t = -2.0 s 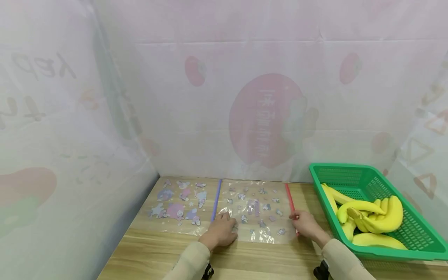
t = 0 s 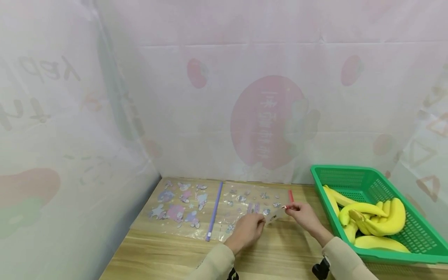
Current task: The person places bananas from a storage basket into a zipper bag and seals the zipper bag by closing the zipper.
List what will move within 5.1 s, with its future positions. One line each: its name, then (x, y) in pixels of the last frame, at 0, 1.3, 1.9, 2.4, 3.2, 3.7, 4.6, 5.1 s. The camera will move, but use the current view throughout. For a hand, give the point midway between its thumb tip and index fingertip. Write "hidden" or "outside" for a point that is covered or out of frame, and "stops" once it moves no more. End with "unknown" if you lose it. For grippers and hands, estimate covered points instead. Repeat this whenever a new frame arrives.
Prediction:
clear zipper bag with red zipper: (252, 210) (256, 214) (256, 213) (256, 214) (257, 214) (258, 213) (264, 203) (265, 198)
left hand: (258, 223) (256, 205) (259, 201) (261, 199) (258, 196) (259, 195) (262, 180) (261, 174)
right hand: (278, 209) (266, 202) (263, 199) (263, 199) (267, 201) (265, 199) (272, 189) (273, 187)

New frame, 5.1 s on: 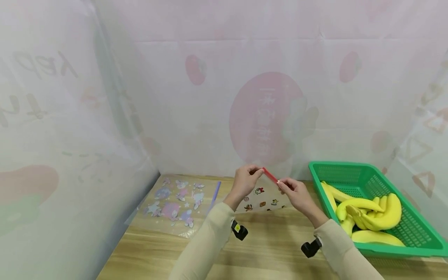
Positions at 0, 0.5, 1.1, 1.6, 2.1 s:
clear zipper bag with red zipper: (262, 194) (259, 192) (255, 191) (253, 192) (250, 191)
left hand: (258, 170) (254, 166) (247, 165) (241, 166) (236, 166)

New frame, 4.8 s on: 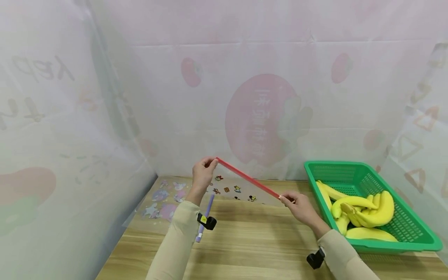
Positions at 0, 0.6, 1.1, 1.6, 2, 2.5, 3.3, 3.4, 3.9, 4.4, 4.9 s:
clear zipper bag with red zipper: (239, 187) (240, 193) (242, 197) (245, 198) (247, 197) (246, 198) (249, 191) (249, 189) (244, 182) (243, 191) (245, 194)
left hand: (213, 160) (221, 162) (224, 163) (228, 163) (239, 174) (242, 182) (235, 173) (235, 169) (248, 162) (247, 167) (236, 172)
right hand: (273, 198) (263, 207) (261, 209) (256, 204) (253, 201) (252, 200) (258, 193) (256, 193) (251, 199) (256, 198) (270, 200)

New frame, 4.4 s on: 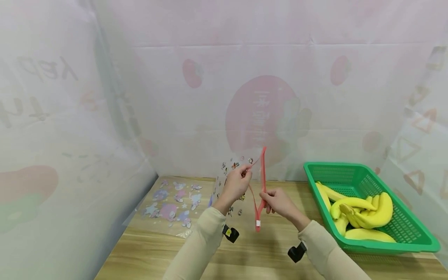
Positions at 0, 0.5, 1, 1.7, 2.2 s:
clear zipper bag with red zipper: (242, 191) (244, 195) (246, 199) (245, 201) (243, 203)
left hand: (246, 168) (235, 173) (237, 181) (240, 182) (242, 184)
right hand: (255, 199) (269, 200) (267, 203) (267, 198) (289, 187)

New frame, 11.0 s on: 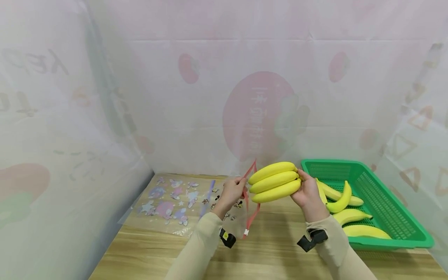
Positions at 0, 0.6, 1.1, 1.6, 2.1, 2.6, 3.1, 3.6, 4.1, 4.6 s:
clear zipper bag with red zipper: (235, 205) (241, 205) (243, 204) (244, 204) (244, 202) (246, 199) (248, 197) (250, 195) stops
bunch of yellow bananas: (275, 182) (271, 190) (268, 193) (265, 198) (260, 200) (256, 198) (253, 196) (251, 196) (247, 201) (246, 201)
left hand: (240, 183) (240, 183) (242, 183) (243, 180) (243, 179) (244, 178) (244, 178) (246, 173) (248, 172) (248, 170)
right hand: (290, 167) (283, 172) (272, 179) (270, 183) (264, 187) (258, 190) (256, 188) (251, 189) (247, 197) (245, 196)

